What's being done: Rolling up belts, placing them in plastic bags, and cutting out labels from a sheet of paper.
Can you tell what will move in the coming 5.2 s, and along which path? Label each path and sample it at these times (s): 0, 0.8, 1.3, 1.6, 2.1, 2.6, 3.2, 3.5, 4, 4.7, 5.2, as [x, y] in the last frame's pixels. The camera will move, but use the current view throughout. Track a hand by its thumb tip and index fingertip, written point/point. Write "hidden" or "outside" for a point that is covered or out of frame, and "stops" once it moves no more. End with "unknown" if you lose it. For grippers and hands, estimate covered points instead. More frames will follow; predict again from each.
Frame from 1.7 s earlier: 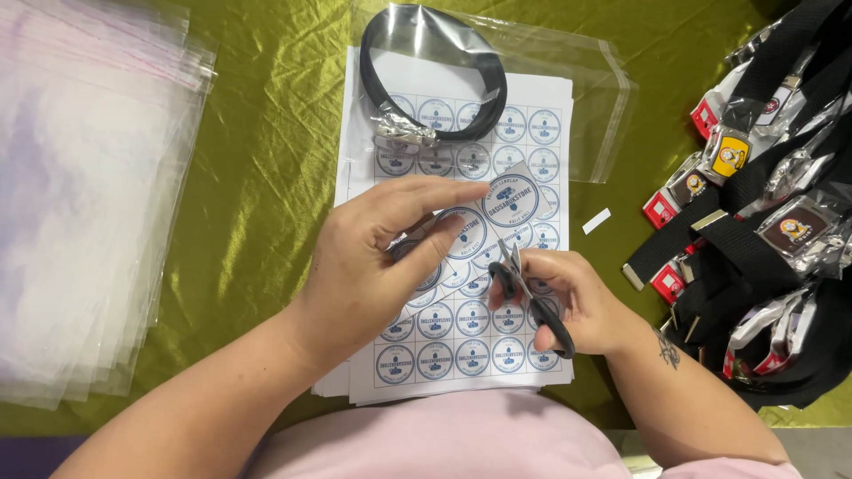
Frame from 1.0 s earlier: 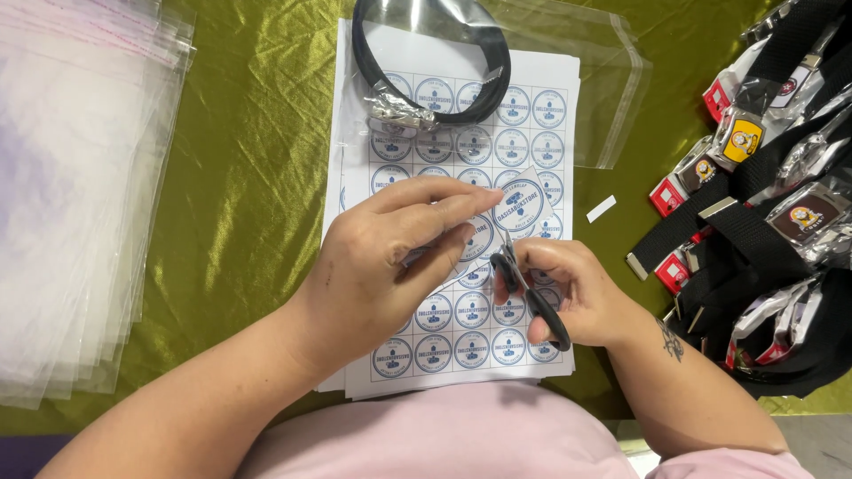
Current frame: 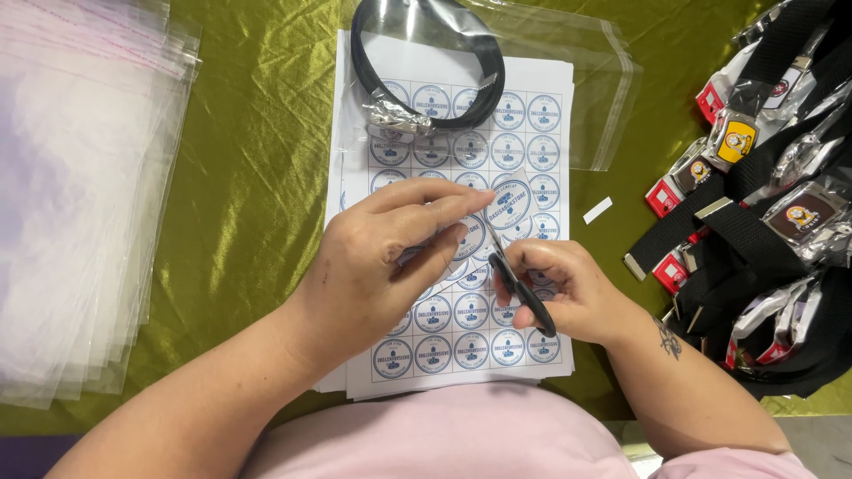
black-handled scissors: [511, 274] [504, 270] [500, 270] [503, 275] [502, 273] [524, 238] [506, 235] stops
coiled black belt in clear plastic bag: [431, 65] [431, 65] [431, 65] [431, 65] [431, 65] [431, 65] [431, 65] [430, 91] [414, 85] [373, 108] [387, 119]
single cut-out blue logo label: [507, 205] [501, 205] [493, 211] [499, 220] [502, 221] [497, 212] hidden hidden hidden hidden hidden
cut strip of blue logo labels: [459, 243] [449, 246] [442, 252] [445, 264] [445, 265] [439, 260] [431, 284] [412, 297] stops
left hand: [458, 232]/[487, 192] [453, 236]/[491, 193] [452, 242]/[494, 201] [460, 253]/[498, 211] [463, 255]/[502, 214] [457, 248]/[497, 199] [458, 239]/[472, 220] [363, 127]/[340, 55] [318, 84]/[304, 25] [203, 95]/[364, 89] [234, 100]/[371, 75]
right hand: [518, 323]/[505, 293] [501, 311]/[507, 291] [498, 313]/[516, 289] [497, 319]/[514, 291] [496, 315]/[515, 290] [519, 258]/[542, 232] [646, 141]/[648, 97] [566, 144]/[551, 106] [452, 151]/[445, 135] [407, 202]/[399, 190] [399, 218]/[412, 187]

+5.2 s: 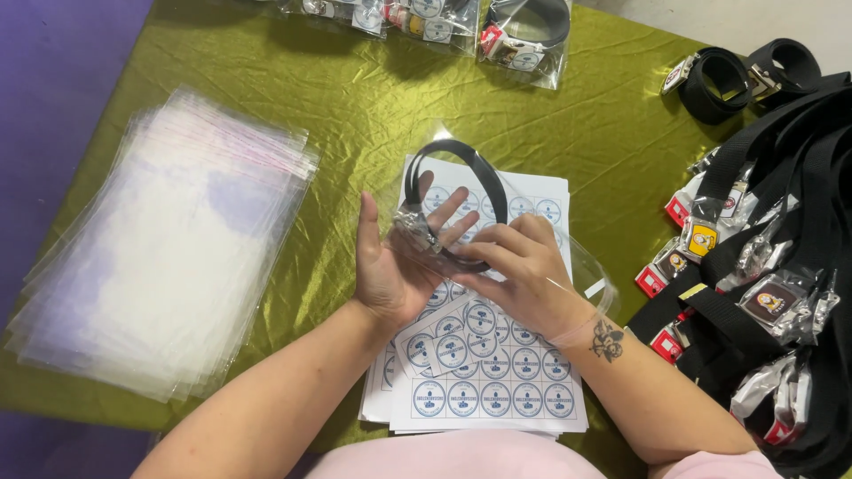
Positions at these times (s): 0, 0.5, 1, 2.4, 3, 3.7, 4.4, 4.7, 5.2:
coiled black belt in clear plastic bag: [454, 205] [459, 209] [458, 211] [455, 223] [444, 202] [452, 191] [462, 180] [458, 169] [461, 168]
left hand: [360, 192]/[435, 183] [377, 200]/[441, 188] [384, 202]/[444, 187] [430, 214]/[451, 190] [435, 222]/[445, 187] [372, 186]/[433, 174] [424, 231]/[446, 198] [447, 236]/[457, 208] [478, 341]/[473, 290]
right hand: [450, 273]/[461, 252] [448, 277]/[452, 251] [451, 278]/[445, 251] [457, 283]/[472, 277] [465, 265]/[470, 240] [483, 246]/[506, 218] [546, 195]/[533, 186] [681, 160]/[688, 142] [500, 326]/[502, 299]

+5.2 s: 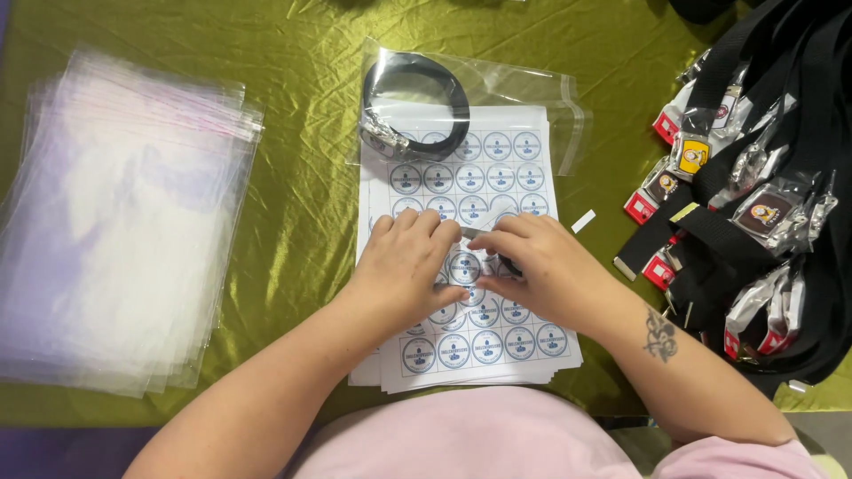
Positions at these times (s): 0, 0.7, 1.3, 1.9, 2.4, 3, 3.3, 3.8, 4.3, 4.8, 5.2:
coiled black belt in clear plastic bag: [417, 109] [417, 109] [417, 109] [414, 109] [418, 113] [424, 120] [429, 127] [434, 139] [437, 141] [439, 143] [441, 146]
single cut-out blue logo label: [463, 267] [474, 226] [594, 129] [567, 129] [492, 144] [432, 151] [436, 157] [437, 165] [431, 172] [433, 178] [434, 181]
left hand: [460, 294]/[449, 243] [461, 223]/[462, 219] [348, 137]/[341, 96] [366, 149]/[366, 104] [371, 160]/[375, 106] [400, 177]/[388, 115] [405, 178]/[389, 118] [423, 195]/[394, 122] [427, 204]/[393, 121] [428, 207]/[394, 124] [429, 213]/[395, 125]
right hand: [481, 277]/[480, 248] [491, 233]/[487, 228] [600, 142]/[605, 145] [573, 142]/[574, 142] [507, 146]/[509, 141] [455, 160]/[444, 154] [457, 161]/[439, 150] [464, 166]/[443, 172] [455, 173]/[441, 186] [447, 184]/[443, 186] [453, 191]/[440, 181]

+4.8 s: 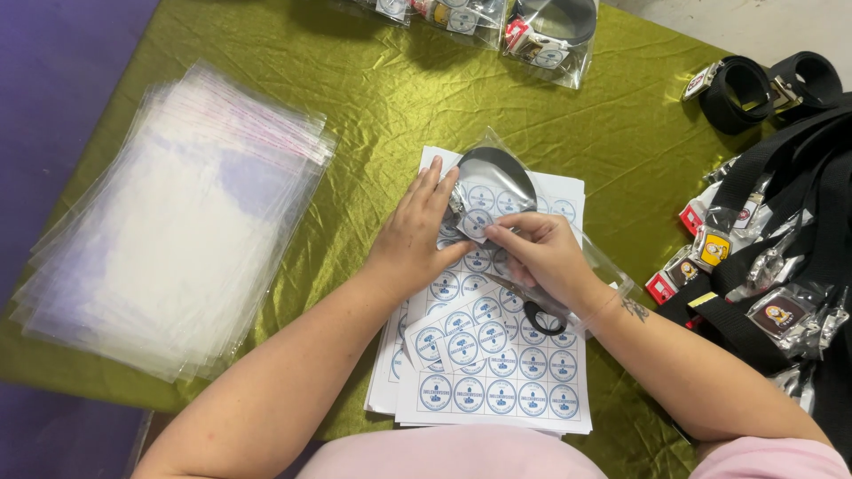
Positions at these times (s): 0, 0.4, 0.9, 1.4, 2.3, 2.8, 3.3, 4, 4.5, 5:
coiled black belt in clear plastic bag: [493, 196] [493, 198] [493, 201] [495, 202] [497, 201] [492, 191] [499, 215] [494, 256] [496, 248] [509, 230]
single cut-out blue logo label: [478, 225] [479, 228] [470, 234] [470, 235] [475, 248] hidden hidden hidden hidden hidden
left hand: [470, 249]/[454, 172] [469, 255]/[454, 173] [478, 265]/[456, 174] [480, 266]/[457, 174] [477, 268]/[457, 175] [470, 256]/[454, 182] [505, 290]/[484, 260] [461, 212]/[461, 197] [452, 197]/[453, 198] [459, 204]/[462, 199]
right hand: [491, 232]/[486, 233] [496, 240]/[484, 228] [484, 249]/[480, 237] [489, 245]/[484, 235] [483, 234]/[486, 230] [575, 224]/[563, 204] [610, 215]/[618, 198] [558, 215]/[552, 219] [564, 212]/[561, 213] [602, 216]/[603, 205]

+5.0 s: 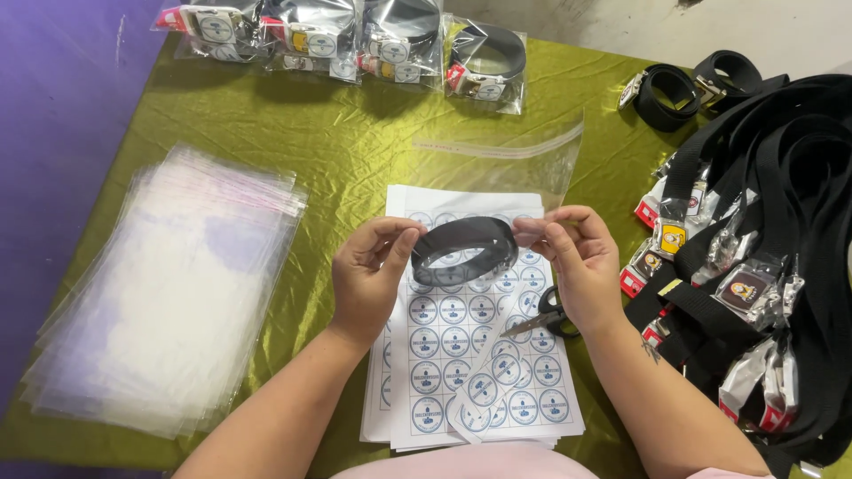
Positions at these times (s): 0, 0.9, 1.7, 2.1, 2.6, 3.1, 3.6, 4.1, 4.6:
coiled black belt in clear plastic bag: [463, 249] [460, 255] [460, 253] [459, 255] [453, 286] [445, 231] [455, 234] [456, 243] [510, 110]
left hand: [414, 232]/[417, 227] [414, 232]/[411, 222] [405, 222]/[412, 214] [406, 223]/[409, 218] [373, 203]/[413, 214] [387, 209]/[429, 211] [394, 215]/[434, 224] [408, 220]/[427, 230] [400, 221]/[417, 221]
right hand: [548, 224]/[549, 214] [536, 229]/[545, 215] [545, 228]/[548, 218] [544, 228]/[543, 220] [534, 236]/[532, 239] [528, 228]/[519, 228] [495, 254]/[493, 234] [494, 256]/[487, 235] [549, 128]/[554, 115]

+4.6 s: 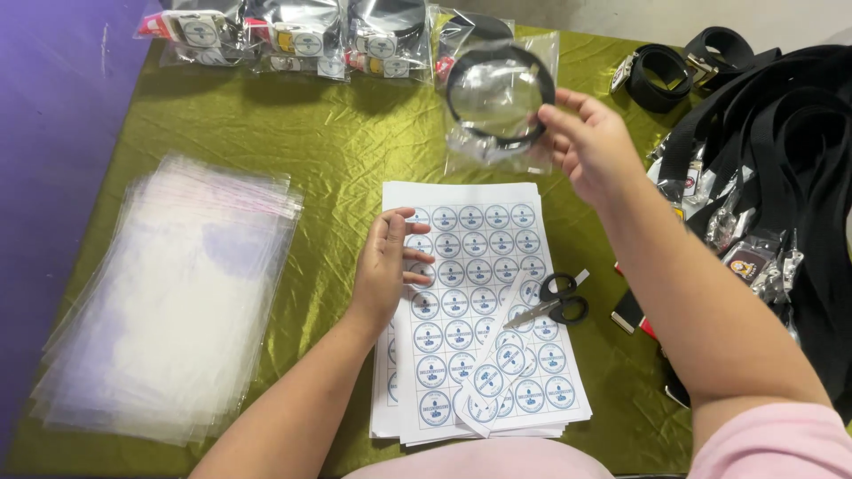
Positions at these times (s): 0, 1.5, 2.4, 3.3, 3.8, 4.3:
coiled black belt in clear plastic bag: [501, 98] [463, 38] [462, 37] [458, 32] [479, 52] [479, 52]
left hand: [396, 217]/[413, 215] [394, 213]/[419, 217] [398, 215]/[423, 220] [401, 215]/[426, 221] stops
right hand: [541, 114]/[546, 101] [449, 12]/outside [444, 18]/outside outside [595, 78]/[641, 67] [716, 192]/[693, 187]

